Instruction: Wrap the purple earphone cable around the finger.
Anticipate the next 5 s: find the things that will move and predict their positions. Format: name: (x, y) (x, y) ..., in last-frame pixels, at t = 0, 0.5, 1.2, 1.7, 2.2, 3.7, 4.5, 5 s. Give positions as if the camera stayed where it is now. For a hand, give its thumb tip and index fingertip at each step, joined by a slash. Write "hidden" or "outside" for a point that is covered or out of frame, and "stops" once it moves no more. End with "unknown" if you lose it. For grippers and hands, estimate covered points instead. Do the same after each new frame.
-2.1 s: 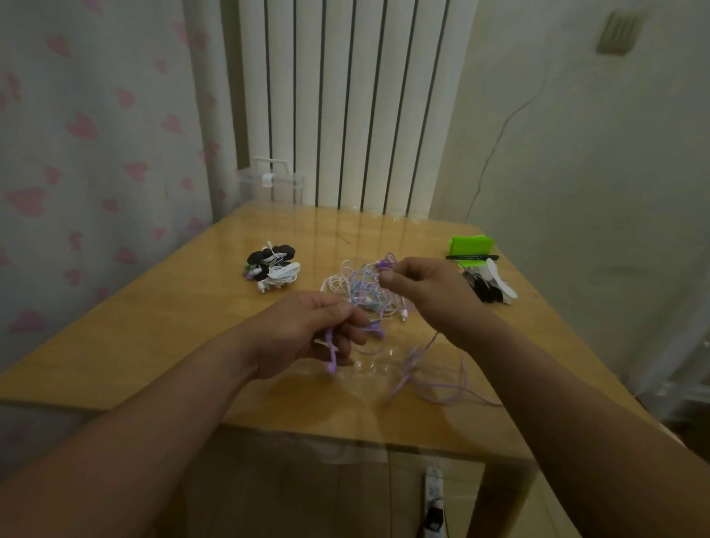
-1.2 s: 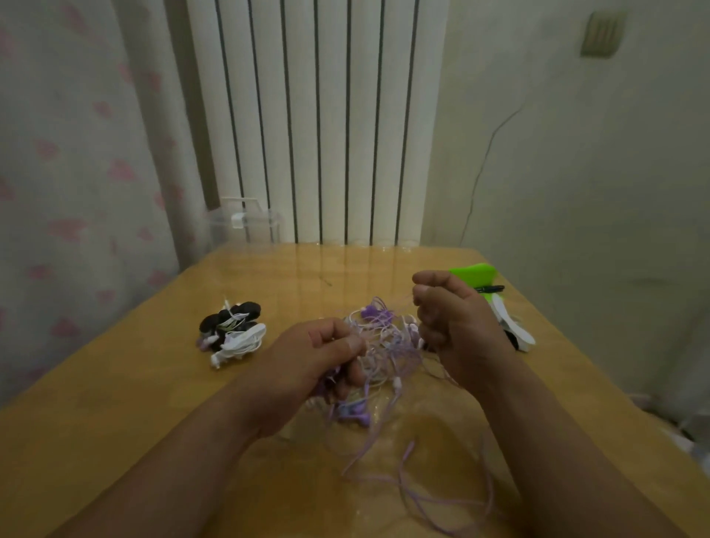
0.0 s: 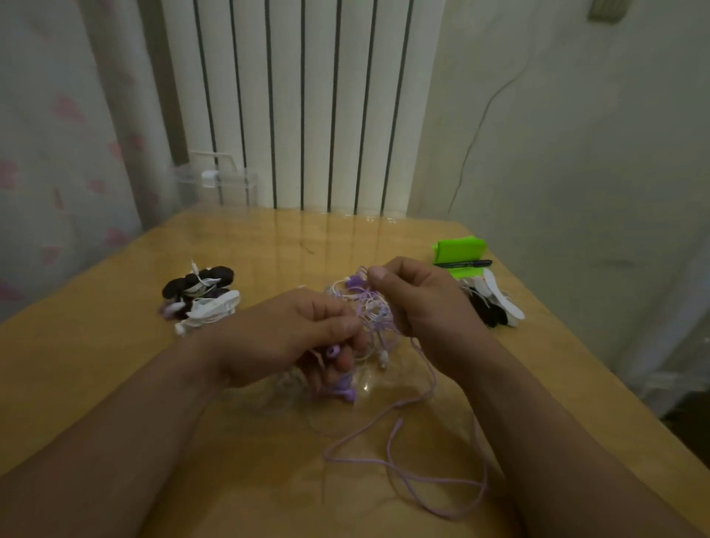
purple earphones: (349, 338) (331, 291) (343, 291) (342, 304) (331, 288) (315, 277) (317, 268) (334, 287)
left hand: (358, 322)/(358, 350) (330, 279)/(351, 258) (330, 299)/(354, 276) (336, 316)/(367, 294) (330, 288)/(359, 266) (312, 276)/(326, 254) (313, 262)/(334, 235) (330, 302)/(344, 279)
right hand: (372, 271)/(375, 291) (363, 274)/(353, 290) (365, 277)/(357, 272) (360, 283)/(363, 274) (361, 276)/(350, 295) (323, 312)/(323, 328) (327, 302)/(310, 304) (353, 292)/(346, 287)

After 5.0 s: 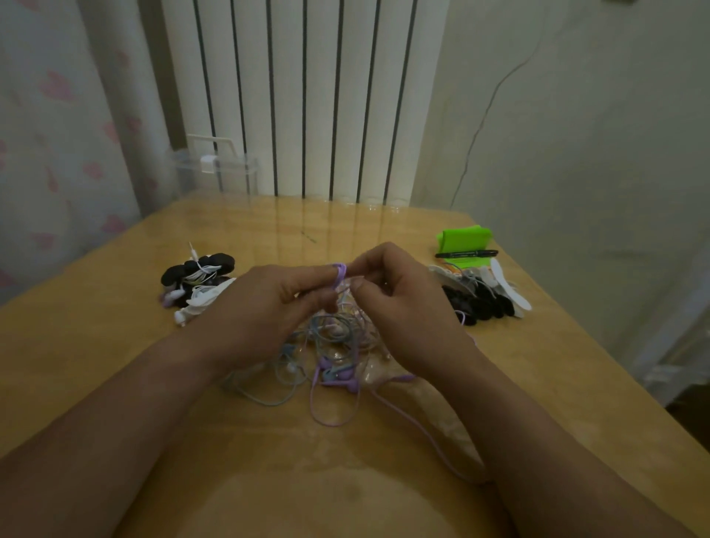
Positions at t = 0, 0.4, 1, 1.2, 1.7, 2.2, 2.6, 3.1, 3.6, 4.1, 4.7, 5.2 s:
purple earphones: (339, 276) (327, 265) (346, 288) (352, 292) (319, 255) (360, 297) (325, 254) (345, 285) (343, 276) (341, 266) (327, 257) (323, 257)
left hand: (335, 292)/(349, 268) (319, 264)/(356, 246) (340, 302)/(360, 289) (345, 305)/(368, 313) (315, 250)/(328, 224) (351, 313)/(373, 323) (323, 252)/(342, 228) (340, 298)/(360, 289) (337, 272)/(369, 267) (341, 282)/(356, 271) (325, 266)/(346, 249) (325, 263)/(343, 239)
right hand: (358, 281)/(351, 275) (353, 269)/(342, 278) (361, 278)/(358, 277) (369, 272)/(364, 268) (328, 295)/(313, 307) (379, 275)/(373, 266) (340, 286)/(318, 289) (362, 282)/(359, 284) (358, 276)/(344, 288) (332, 298)/(334, 283) (454, 255)/(434, 252) (413, 291)/(412, 287)

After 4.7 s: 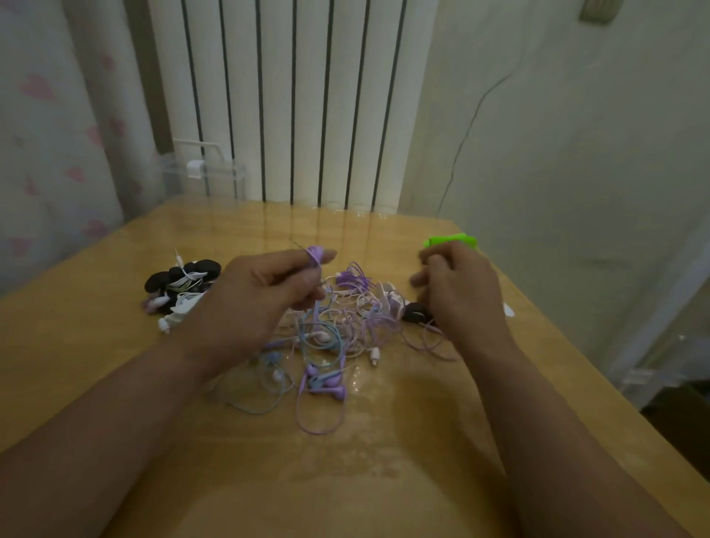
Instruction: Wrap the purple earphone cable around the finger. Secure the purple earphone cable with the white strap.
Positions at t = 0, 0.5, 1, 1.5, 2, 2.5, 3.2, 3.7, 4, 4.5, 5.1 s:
purple earphones: (315, 264) (311, 264) (315, 267) (318, 274) (291, 256) (307, 265) (313, 276) (314, 274) (314, 271) (319, 279) (327, 268)
white cable strap: hidden hidden (385, 288) (383, 292) (358, 270) (358, 303) (345, 319) (349, 310) (347, 311) (345, 322) (353, 321)
left hand: (313, 274)/(333, 257) (312, 270)/(330, 247) (314, 279)/(332, 259) (318, 284)/(336, 266) (289, 258)/(320, 238) (303, 267)/(319, 270) (305, 274)/(316, 284) (302, 275)/(307, 290) (306, 277)/(308, 291) (309, 277)/(314, 296) (314, 276)/(333, 299)
right hand: (439, 263)/(421, 259) (400, 298)/(399, 294) (391, 308)/(395, 296) (387, 307)/(398, 308) (366, 279)/(356, 245) (351, 278)/(340, 298) (331, 295)/(316, 304) (344, 287)/(343, 304) (337, 284)/(330, 306) (342, 269)/(345, 294) (353, 246)/(320, 250)

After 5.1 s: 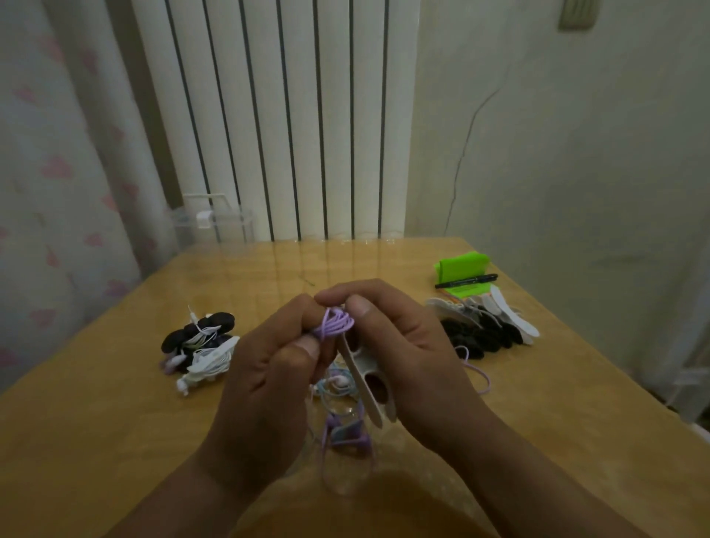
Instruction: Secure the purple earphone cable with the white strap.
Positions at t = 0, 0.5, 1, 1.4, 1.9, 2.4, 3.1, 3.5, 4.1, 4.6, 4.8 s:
purple earphones: (334, 324) (341, 313) (360, 332) (322, 317) (325, 330) (329, 344) (336, 341) (341, 330) (334, 326) (328, 323) (301, 314)
white cable strap: (366, 377) (352, 370) (367, 369) (327, 338) (339, 313) (355, 327) (363, 346) (367, 338) (347, 333) (360, 335) (338, 328)
left hand: (321, 335)/(342, 360) (335, 300)/(333, 335) (349, 319)/(362, 337) (311, 305)/(323, 324) (321, 303)/(339, 333) (331, 323)/(340, 338) (329, 326)/(341, 345) (329, 322)/(342, 347) (318, 313)/(336, 326) (326, 316)/(345, 328) (313, 306)/(326, 317)
right hand: (358, 296)/(326, 303) (348, 299)/(333, 323) (360, 312)/(345, 341) (338, 346)/(331, 309) (326, 315)/(323, 324) (342, 307)/(334, 325) (345, 337)/(358, 333) (338, 331)/(353, 337) (326, 334)/(347, 340) (328, 342)/(352, 339) (314, 346)/(330, 331)

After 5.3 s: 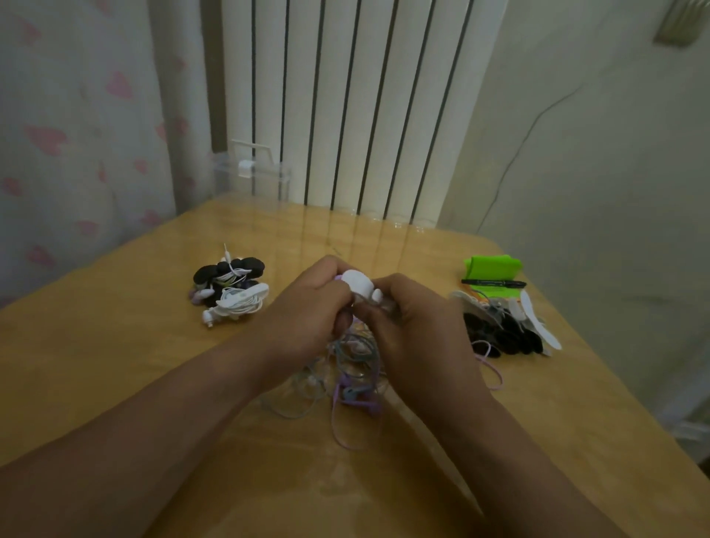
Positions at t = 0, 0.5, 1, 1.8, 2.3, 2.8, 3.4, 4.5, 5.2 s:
purple earphones: (351, 275) (363, 278) (363, 316) (367, 285) (379, 320) (368, 322) (365, 314) (362, 299) (346, 290)
white cable strap: (362, 287) (362, 288) (368, 312) (381, 283) (374, 287) (380, 324) (371, 316) (358, 304) (351, 294)
left hand: (351, 287)/(366, 291) (362, 277)/(376, 277) (362, 295)/(371, 307) (353, 272)/(368, 281) (384, 278)/(382, 301) (376, 288)/(362, 312) (366, 278)/(360, 302) (346, 262)/(347, 283) (343, 261)/(350, 268)
right hand: (360, 305)/(364, 303) (367, 305)/(373, 288) (383, 292)/(375, 296) (403, 277)/(396, 287) (398, 276)/(398, 298) (390, 291)/(390, 300) (383, 303)/(389, 310) (398, 275)/(401, 286) (371, 291)/(373, 297)

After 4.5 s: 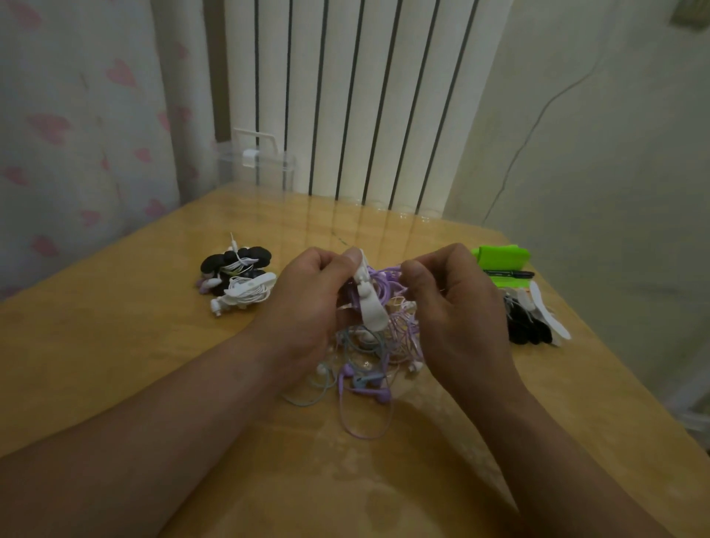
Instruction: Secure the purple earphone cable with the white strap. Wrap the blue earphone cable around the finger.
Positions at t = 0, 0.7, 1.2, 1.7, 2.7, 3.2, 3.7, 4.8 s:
purple earphones: (372, 287) (353, 280) (330, 259) (362, 269) (334, 255) (264, 302) hidden (295, 320)
white cable strap: (367, 293) (360, 282) (346, 253) (363, 275) (343, 243) (260, 291) (252, 287) hidden
blue earphones: (321, 377) (321, 377) (321, 377) (321, 377) (321, 377) (321, 377) (321, 377) (422, 210)
left hand: (354, 251)/(356, 271) (351, 249)/(359, 256) (345, 243)/(345, 250) (349, 245)/(359, 252) (337, 240)/(344, 242) (256, 276)/(258, 271) (273, 292)/(268, 253) (366, 161)/(386, 177)
right hand: (408, 263)/(411, 274) (381, 279)/(382, 285) (361, 286)/(359, 285) (396, 266)/(380, 265) (388, 270)/(370, 257) (434, 263)/(417, 266) (449, 260)/(432, 262) (387, 267)/(418, 215)

